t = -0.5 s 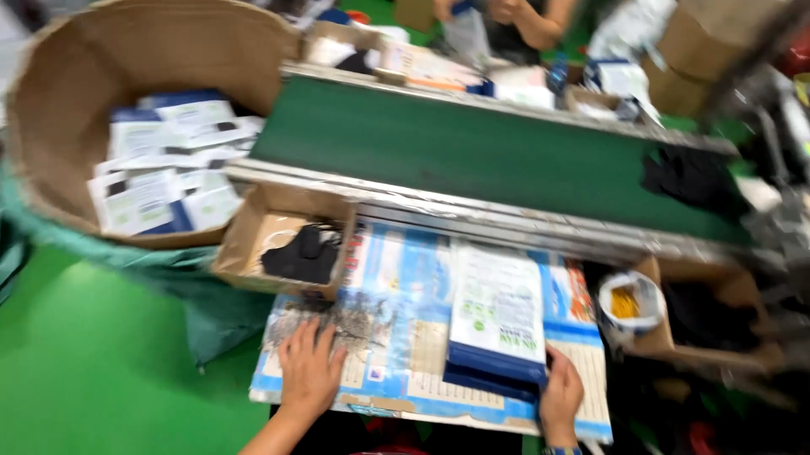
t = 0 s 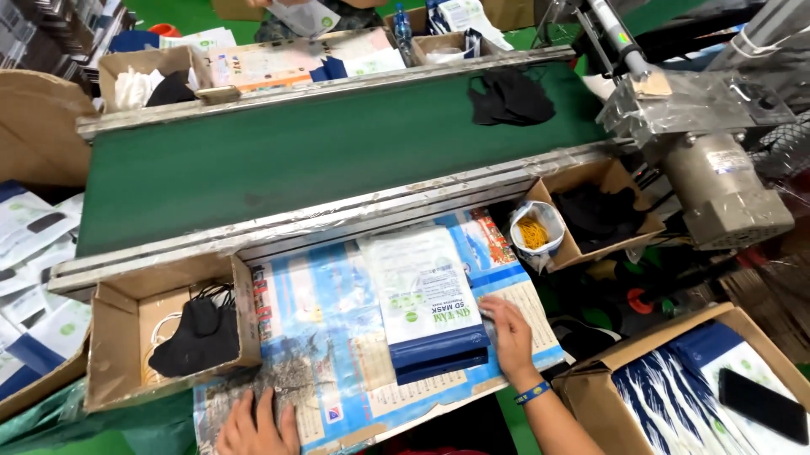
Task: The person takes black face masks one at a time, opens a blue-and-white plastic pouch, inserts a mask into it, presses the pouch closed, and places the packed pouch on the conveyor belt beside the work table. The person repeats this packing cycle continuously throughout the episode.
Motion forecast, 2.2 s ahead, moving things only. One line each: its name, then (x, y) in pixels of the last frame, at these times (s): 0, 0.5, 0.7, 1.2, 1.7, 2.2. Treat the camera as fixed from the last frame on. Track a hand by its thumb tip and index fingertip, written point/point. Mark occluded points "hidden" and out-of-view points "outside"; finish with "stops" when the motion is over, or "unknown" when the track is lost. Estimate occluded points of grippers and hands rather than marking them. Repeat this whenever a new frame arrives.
bunch of black face masks: (509, 97) (479, 114) (409, 128) (336, 168) (348, 166) (373, 454)
left hand: (287, 408)/(266, 395) (290, 415)/(276, 400) (290, 415)/(273, 400) (309, 182)/(281, 193) (346, 184)/(304, 150) (350, 341)/(324, 302)
right hand: (501, 307)/(484, 304) (493, 126)/(506, 116) (421, 148)/(431, 136) (364, 180)/(370, 167) (411, 161)/(391, 166) (392, 383)/(374, 347)

